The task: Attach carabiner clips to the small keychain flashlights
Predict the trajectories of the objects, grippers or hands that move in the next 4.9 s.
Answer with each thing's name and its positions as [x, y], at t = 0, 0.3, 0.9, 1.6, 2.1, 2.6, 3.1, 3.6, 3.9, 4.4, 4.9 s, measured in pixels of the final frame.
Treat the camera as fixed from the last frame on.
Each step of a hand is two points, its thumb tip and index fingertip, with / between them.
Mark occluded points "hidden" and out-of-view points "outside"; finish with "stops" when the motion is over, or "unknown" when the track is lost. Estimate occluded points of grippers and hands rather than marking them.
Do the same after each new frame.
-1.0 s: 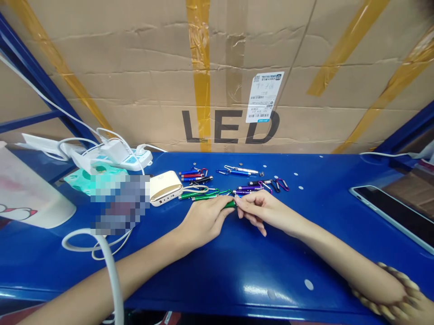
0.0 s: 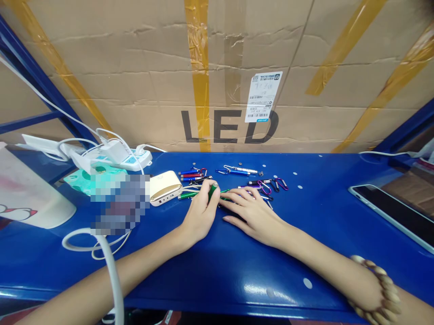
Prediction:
green keychain flashlight: [212, 190] [211, 189] [213, 192] [222, 199] [224, 200] [223, 200] [222, 201] [224, 203] [225, 208] [225, 203] [217, 200]
left hand: [219, 188]/[220, 192] [217, 187]/[218, 192] [220, 189]/[220, 193] [230, 199]/[231, 202] [229, 201]/[234, 201] [229, 202]/[231, 199] [231, 202]/[229, 201] [229, 205]/[230, 205] [228, 207]/[228, 213] [230, 205]/[236, 202] [227, 195]/[232, 197]
right hand: [224, 217]/[213, 202] [227, 209]/[218, 206] [228, 209]/[223, 207] [238, 188]/[235, 190] [233, 194]/[230, 190] [233, 198]/[231, 195] [233, 197]/[231, 197] [236, 201]/[235, 210] [234, 206]/[237, 221] [231, 199]/[236, 217] [238, 199]/[231, 198]

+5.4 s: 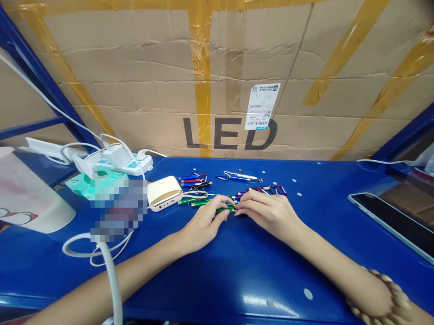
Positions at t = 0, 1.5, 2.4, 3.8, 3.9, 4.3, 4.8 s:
green keychain flashlight: [222, 210] [207, 197] [214, 203] [220, 214] [219, 212] [217, 209] [210, 197]
left hand: [228, 210]/[234, 207] [216, 191]/[218, 184] [225, 201]/[218, 209] [230, 219]/[217, 220] [229, 217]/[216, 219] [228, 213]/[216, 215] [224, 193]/[216, 202]
right hand: [238, 208]/[236, 209] [234, 214]/[232, 203] [233, 211]/[228, 201] [236, 210]/[228, 206] [237, 209]/[230, 206] [234, 211]/[226, 211] [234, 208]/[227, 206]

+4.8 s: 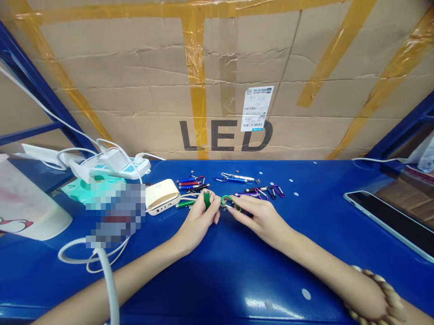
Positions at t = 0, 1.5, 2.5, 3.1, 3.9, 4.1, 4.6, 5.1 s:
green keychain flashlight: [207, 200] [216, 209] [214, 206] [209, 205] stops
green carabiner clip: [228, 201] [230, 212] [227, 207] [228, 202] [227, 200] [226, 199] [224, 200] [229, 205]
left hand: [220, 195]/[212, 204] [224, 209]/[219, 215] [225, 207]/[217, 212] [228, 207]/[218, 206] [223, 207]/[217, 208] [224, 206]/[217, 204] [225, 204]/[215, 203] [220, 202]/[213, 207]
right hand: [231, 209]/[224, 207] [227, 216]/[229, 218] [230, 212]/[224, 211] [235, 206]/[230, 199] [235, 205]/[228, 194] [236, 204]/[228, 196] [235, 207]/[226, 197] [231, 210]/[224, 197]

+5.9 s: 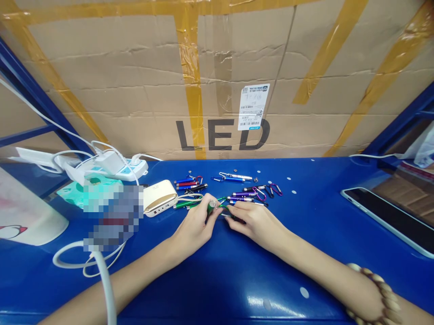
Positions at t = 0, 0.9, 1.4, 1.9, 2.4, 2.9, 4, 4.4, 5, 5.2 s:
green keychain flashlight: [210, 209] [206, 208] [202, 204] [204, 203] [203, 205] [206, 205] [217, 210] [218, 212] [224, 220] [223, 219]
left hand: [219, 208]/[216, 211] [221, 207]/[211, 212] [229, 212]/[207, 204] [233, 219]/[208, 208] [232, 215]/[208, 207] [234, 223]/[211, 207] [232, 222]/[221, 220] [228, 220]/[223, 219] [223, 221]/[227, 224] [220, 219]/[226, 221]
right hand: [226, 217]/[226, 218] [230, 206]/[230, 215] [229, 211]/[227, 208] [229, 212]/[228, 210] [232, 211]/[232, 211] [234, 211]/[215, 213] [233, 206]/[227, 209] [231, 209]/[226, 211] [231, 218]/[231, 227] [226, 218]/[231, 235]

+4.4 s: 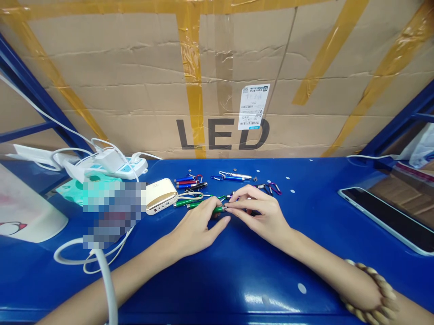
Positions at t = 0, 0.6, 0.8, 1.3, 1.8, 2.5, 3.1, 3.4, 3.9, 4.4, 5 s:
green keychain flashlight: [218, 210] [223, 218] [223, 216] [216, 205] [201, 197] [211, 206] [215, 214] [216, 214] [212, 208] [204, 203] hidden
left hand: [228, 217]/[223, 216] [222, 219]/[227, 222] [220, 217]/[226, 219] [221, 205]/[223, 208] [216, 196]/[208, 199] [221, 206]/[214, 214] [220, 216]/[214, 221] [217, 215]/[214, 222] [216, 212]/[213, 215] [212, 197]/[206, 205] [196, 183]/[197, 193]
right hand: [231, 206]/[226, 209] [231, 216]/[231, 225] [226, 216]/[231, 232] [228, 203]/[229, 209] [228, 215]/[228, 214] [224, 215]/[225, 214] [232, 206]/[226, 201] [229, 208]/[222, 203] [225, 212]/[219, 205] [223, 217]/[218, 206] [246, 181]/[244, 185]

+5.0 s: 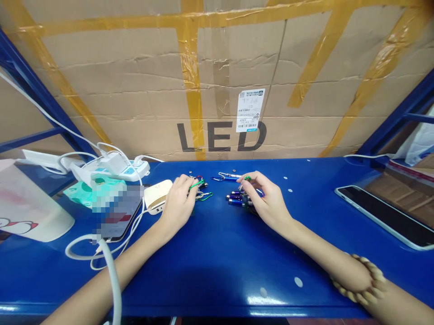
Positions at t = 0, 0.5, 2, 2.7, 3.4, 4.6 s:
green keychain flashlight: hidden hidden hidden hidden [212, 199] [222, 204]
green carabiner clip: [220, 209] [223, 213] [223, 213] [223, 213] [221, 214] [227, 219]
purple carabiner clip: hidden hidden [270, 183] [264, 180] [257, 185] [259, 170]
left hand: [196, 183]/[197, 193] [201, 198]/[201, 192] [219, 208]/[225, 206] [218, 206]/[223, 206] [208, 197]/[209, 192] [196, 187]/[197, 181]
right hand: [244, 180]/[241, 184] [240, 183]/[242, 189] [274, 191]/[269, 187] [270, 175]/[267, 174] [259, 181]/[264, 187] [265, 163]/[262, 167]

